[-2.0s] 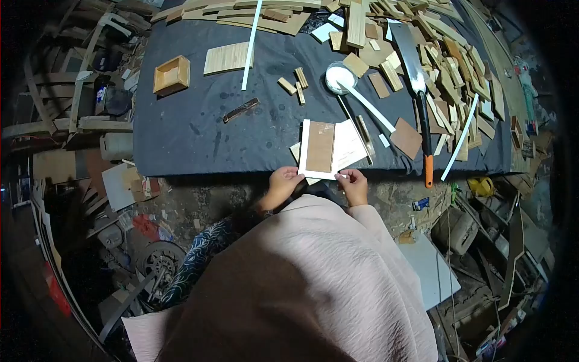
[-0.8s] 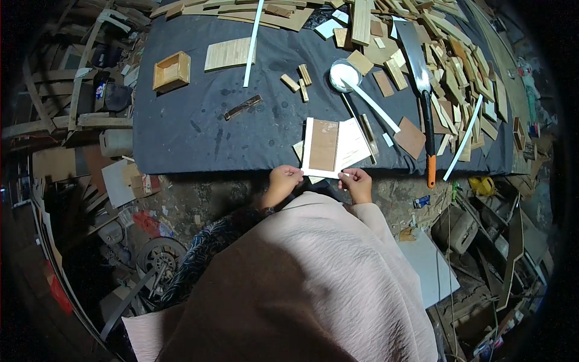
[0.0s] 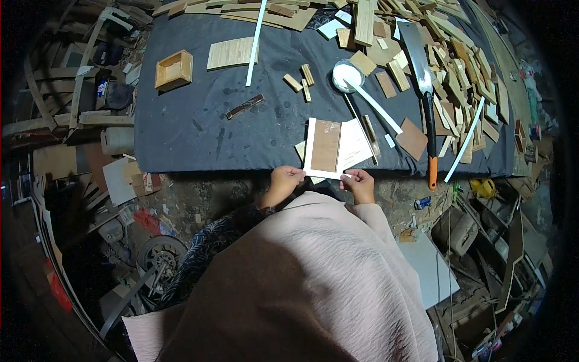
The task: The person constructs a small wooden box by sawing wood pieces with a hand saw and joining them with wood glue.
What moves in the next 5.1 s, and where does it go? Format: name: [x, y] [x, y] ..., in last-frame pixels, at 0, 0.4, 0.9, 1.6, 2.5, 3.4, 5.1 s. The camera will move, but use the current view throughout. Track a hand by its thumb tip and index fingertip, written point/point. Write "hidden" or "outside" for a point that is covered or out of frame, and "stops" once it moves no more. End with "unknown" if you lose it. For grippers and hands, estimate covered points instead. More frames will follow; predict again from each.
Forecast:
left hand: [304, 172]/[302, 174] [304, 173]/[302, 174] [304, 174]/[303, 174] [305, 173]/[303, 174] [309, 173]/[307, 169] [311, 159]/[309, 159] [308, 159]/[308, 160]

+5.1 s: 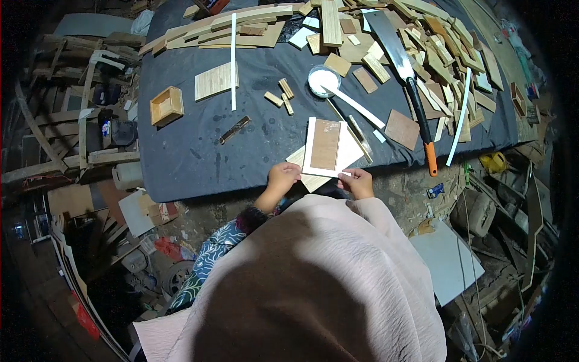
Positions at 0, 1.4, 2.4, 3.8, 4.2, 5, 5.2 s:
hand saw with black and orange handle: [409, 78] [409, 77] [390, 86] [348, 254] [334, 250] [325, 252] [326, 250]
short white strip: [325, 173] [331, 174] [336, 175] stops
left hand: [299, 169]/[299, 170] [329, 183]/[336, 173] [326, 183]/[336, 176] stops
right hand: [340, 174]/[342, 172] [423, 143]/[433, 138] [391, 142]/[401, 145] [334, 268]/[342, 267] [326, 265]/[333, 266] [319, 265]/[325, 271] [319, 262]/[325, 268]

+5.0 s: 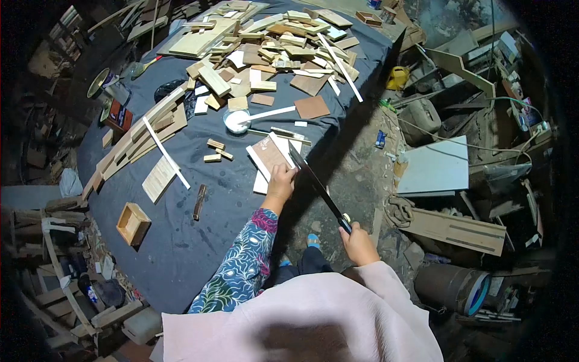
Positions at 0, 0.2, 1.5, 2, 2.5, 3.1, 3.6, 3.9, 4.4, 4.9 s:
hand saw with black and orange handle: [337, 212] [336, 210] [332, 208] [331, 207] [329, 212] [327, 213] [325, 210] [323, 208] [318, 202] [315, 198]
right hand: [344, 229]/[354, 232] [342, 227]/[352, 230] [338, 223]/[348, 226] [338, 224]/[348, 226] [336, 227]/[345, 227] [332, 228]/[341, 227] [330, 225]/[340, 222] [327, 222]/[337, 220] [324, 217]/[334, 214] [321, 213]/[331, 210]

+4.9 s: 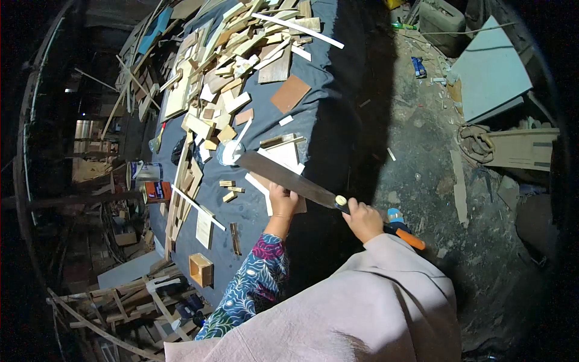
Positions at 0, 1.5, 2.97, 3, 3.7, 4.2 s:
hand saw with black and orange handle: [331, 201] [325, 195] [319, 190] [319, 190] [311, 187] [310, 186]
right hand: [347, 214]/[356, 207] [338, 207]/[348, 200] [331, 201]/[340, 193] [331, 202]/[341, 193] [326, 198]/[333, 189] [326, 198]/[334, 189]

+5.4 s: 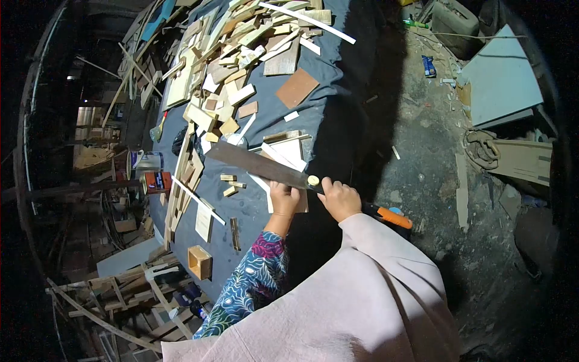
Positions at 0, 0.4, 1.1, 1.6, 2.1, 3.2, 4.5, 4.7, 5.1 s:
hand saw with black and orange handle: [306, 181] [311, 184] [308, 181] [303, 192] [311, 218] [313, 201] [330, 203] [322, 220] [328, 226]
short white strip: [301, 166] [301, 166] [300, 165] [298, 177] [301, 206] [277, 216] [274, 193] [297, 189] [306, 187]
left hand: [294, 185]/[292, 180] [293, 185]/[291, 179] [293, 186]/[294, 180] [288, 199]/[285, 191] [297, 221]/[293, 215] [275, 225]/[269, 220] [274, 200]/[269, 196] [289, 200]/[287, 192] [299, 198]/[297, 189]
right hand: [322, 195]/[331, 186] [327, 198]/[336, 189] [324, 195]/[333, 185] [323, 208]/[331, 196] [324, 233]/[334, 228] [317, 224]/[330, 222] [334, 219]/[345, 213] [325, 235]/[338, 231] [330, 242]/[343, 240]

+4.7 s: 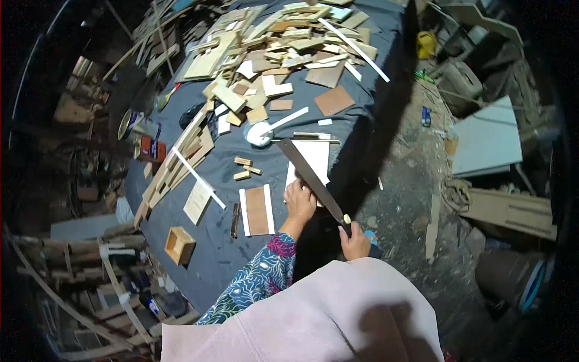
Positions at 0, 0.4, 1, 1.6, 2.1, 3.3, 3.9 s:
hand saw with black and orange handle: [339, 215] [341, 222] [338, 223] [338, 219] [339, 216] [335, 206] [330, 198]
left hand: [312, 192]/[311, 185] [320, 193]/[320, 185] stops
right hand: [341, 228]/[351, 227] [341, 237]/[352, 237] [339, 235]/[349, 235] [340, 230]/[350, 230] [340, 227]/[350, 223] [336, 218]/[347, 213] [332, 211]/[343, 207]

